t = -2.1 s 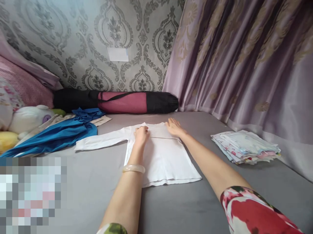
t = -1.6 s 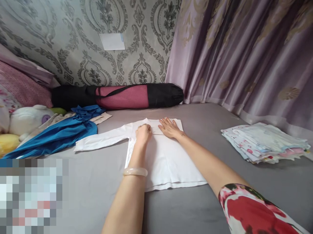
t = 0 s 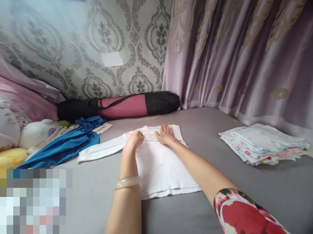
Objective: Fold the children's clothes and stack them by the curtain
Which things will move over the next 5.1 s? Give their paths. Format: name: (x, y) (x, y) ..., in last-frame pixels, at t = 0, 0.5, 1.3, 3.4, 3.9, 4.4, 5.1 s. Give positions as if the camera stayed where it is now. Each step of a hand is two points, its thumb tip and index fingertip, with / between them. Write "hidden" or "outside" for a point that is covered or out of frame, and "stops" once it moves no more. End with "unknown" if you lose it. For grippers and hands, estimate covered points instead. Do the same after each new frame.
left hand: (142, 140)/(144, 139) (134, 135)/(135, 132) (128, 132)/(127, 129) (95, 129)/(91, 128) (112, 122)/(112, 127) (103, 127)/(102, 127) (113, 121)/(112, 120)
right hand: (156, 132)/(162, 126) (141, 138)/(144, 131) (138, 134)/(141, 128) unknown

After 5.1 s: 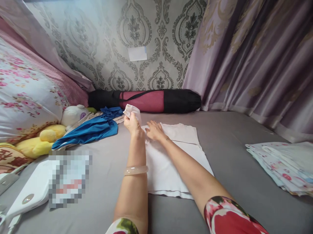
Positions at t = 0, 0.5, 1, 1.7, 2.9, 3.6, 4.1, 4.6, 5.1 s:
left hand: (132, 113)/(132, 112) (164, 121)/(167, 121) (178, 133)/(179, 127) (153, 134)/(155, 129) (165, 132)/(161, 127) (152, 130)/(149, 128) (166, 131)/(160, 127) (165, 131)/(159, 127) (170, 133)/(167, 128)
right hand: (146, 128)/(146, 123) (179, 125)/(170, 128) (173, 125)/(172, 126) (182, 130)/(181, 127) (169, 135)/(169, 129) (178, 133)/(182, 128) (182, 131)/(184, 127) (182, 131)/(184, 126) unknown

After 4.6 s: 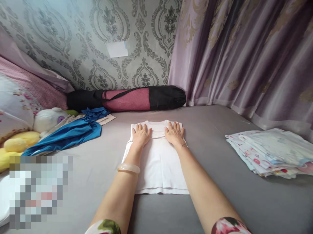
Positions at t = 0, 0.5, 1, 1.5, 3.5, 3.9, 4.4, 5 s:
white long-sleeved child's shirt: (157, 155) (157, 155) (157, 155) (157, 155) (158, 156) (157, 156) (157, 154) (160, 177)
left hand: (151, 128)/(145, 125) (155, 131)/(153, 126) (147, 128)/(142, 126) (147, 128)/(143, 127) unknown

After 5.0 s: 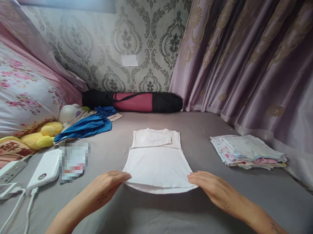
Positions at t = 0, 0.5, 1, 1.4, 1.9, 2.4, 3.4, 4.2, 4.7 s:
white long-sleeved child's shirt: (157, 159) (158, 147) (158, 143) (158, 142) stops
left hand: (120, 181)/(132, 177) (131, 146)/(136, 144) (135, 134)/(138, 135) (138, 131)/(138, 132) (139, 130)/(138, 131) (139, 129)/(137, 130) (154, 136)/(153, 130) (151, 137)/(145, 132) (145, 136)/(142, 132)
right hand: (205, 183)/(188, 180) (188, 150)/(180, 145) (181, 137)/(178, 136) (178, 133)/(178, 133) (179, 132)/(180, 133) (180, 132)/(180, 132) (157, 136)/(155, 130) (161, 137)/(162, 131) (168, 136)/(172, 132)

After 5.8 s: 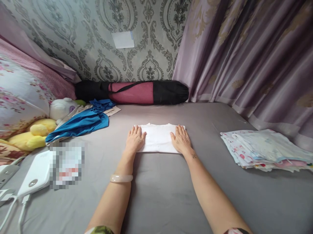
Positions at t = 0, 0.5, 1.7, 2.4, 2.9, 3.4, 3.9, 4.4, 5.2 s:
left hand: (145, 133)/(140, 128) (154, 135)/(151, 129) (161, 138)/(158, 131) (143, 133)/(144, 130) (137, 132)/(140, 129) (134, 130)/(137, 127) (125, 128)/(128, 125) stops
right hand: (172, 133)/(177, 127) (167, 134)/(169, 127) (165, 136)/(165, 128) (156, 141)/(156, 132) (151, 134)/(154, 127) (151, 134)/(154, 127) (144, 134)/(148, 126) (140, 132)/(144, 125) (132, 133)/(136, 125)

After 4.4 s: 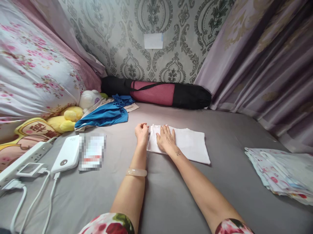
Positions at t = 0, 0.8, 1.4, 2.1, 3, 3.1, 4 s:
left hand: (145, 126)/(147, 124) (145, 126)/(146, 124) (141, 125)/(142, 122) (144, 126)/(145, 123) (162, 131)/(165, 129) (164, 134)/(167, 132) (164, 135)/(167, 134)
right hand: (158, 133)/(162, 127) (151, 132)/(154, 125) (146, 137)/(149, 129) (158, 137)/(160, 129) (170, 136)/(173, 129) (170, 137)/(173, 130) (179, 135)/(184, 130)

